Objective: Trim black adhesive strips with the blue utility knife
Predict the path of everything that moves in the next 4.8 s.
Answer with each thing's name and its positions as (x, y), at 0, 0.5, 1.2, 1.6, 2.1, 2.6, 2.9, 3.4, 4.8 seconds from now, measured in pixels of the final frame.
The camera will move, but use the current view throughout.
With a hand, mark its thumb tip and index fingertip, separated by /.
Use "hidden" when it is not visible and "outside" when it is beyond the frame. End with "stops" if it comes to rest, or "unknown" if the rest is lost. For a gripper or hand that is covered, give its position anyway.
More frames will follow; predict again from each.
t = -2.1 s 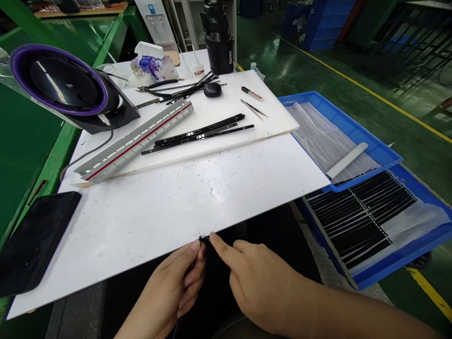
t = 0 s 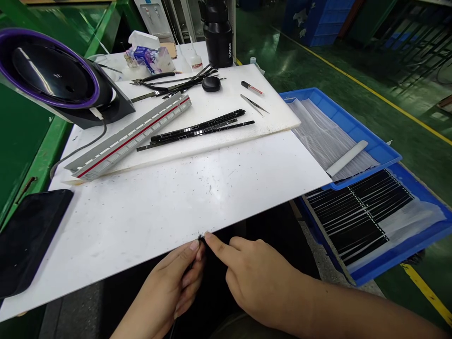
black adhesive strip: (191, 271) (190, 271) (183, 272) (186, 270) (188, 268) (188, 268) (188, 268) (189, 269) (180, 261)
left hand: (201, 240)/(200, 264) (201, 239)/(202, 260) (198, 239)/(198, 263) (201, 238)/(200, 262) (201, 239)/(199, 264) (202, 239)/(199, 267) (203, 238)/(199, 265) (200, 238)/(197, 268) (185, 251)/(198, 253)
right hand: (231, 267)/(205, 236) (232, 265)/(207, 233) (237, 257)/(211, 228) (233, 259)/(205, 232) (235, 258)/(205, 234) (234, 259)/(204, 233) (234, 259)/(204, 234) (235, 260)/(205, 233) (253, 252)/(234, 203)

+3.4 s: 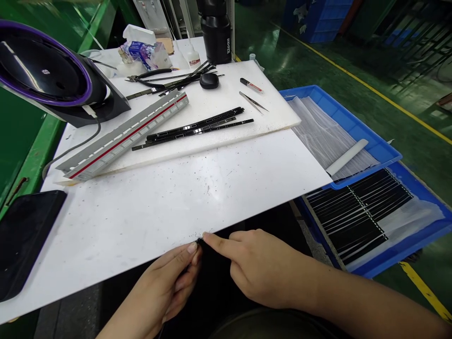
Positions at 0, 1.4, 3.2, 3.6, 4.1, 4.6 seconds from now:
black adhesive strip: (186, 272) (176, 265) (224, 263) (224, 259) (219, 254) (195, 248)
blue utility knife: hidden (242, 234) (272, 237) (280, 238) (266, 241) (274, 231)
left hand: (198, 241)/(195, 271) (181, 256)/(195, 257) (209, 268)/(242, 264) (224, 265)/(240, 253) (220, 254)/(239, 245) (208, 244)/(223, 227)
right hand: (234, 263)/(203, 235) (252, 255)/(232, 205) (248, 229)/(223, 232) (246, 231)/(231, 229) (232, 246)/(224, 231) (244, 223)/(229, 224)

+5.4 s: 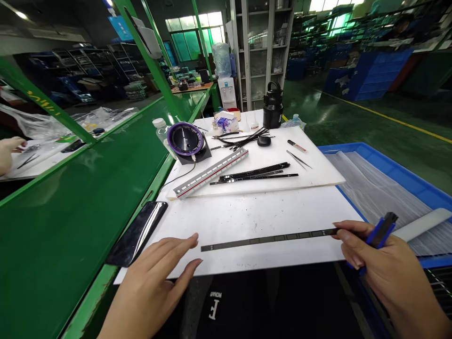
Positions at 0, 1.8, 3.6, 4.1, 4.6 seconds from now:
black adhesive strip: (268, 239) (246, 218) hidden hidden (292, 209)
blue utility knife: (374, 242) (286, 217) stops
grey model train shell with red stripe: (211, 172) (211, 172) (207, 177) (256, 204) (259, 206)
right hand: (334, 229)/(331, 226) (312, 203)/(309, 193) unknown

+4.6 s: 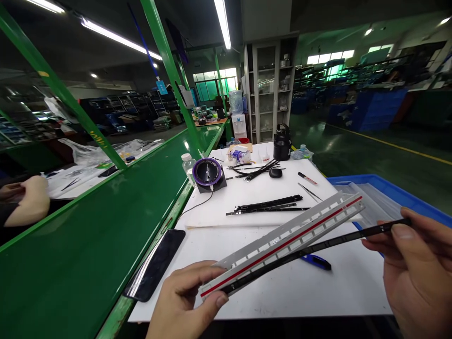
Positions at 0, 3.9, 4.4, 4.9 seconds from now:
black adhesive strip: (314, 248) hidden hidden (336, 294)
grey model train shell with red stripe: (284, 243) (287, 256) (287, 259) (223, 197)
right hand: (389, 224)/(400, 212) (339, 252)/(327, 225) (328, 249)/(319, 238) (370, 267)/(354, 256)

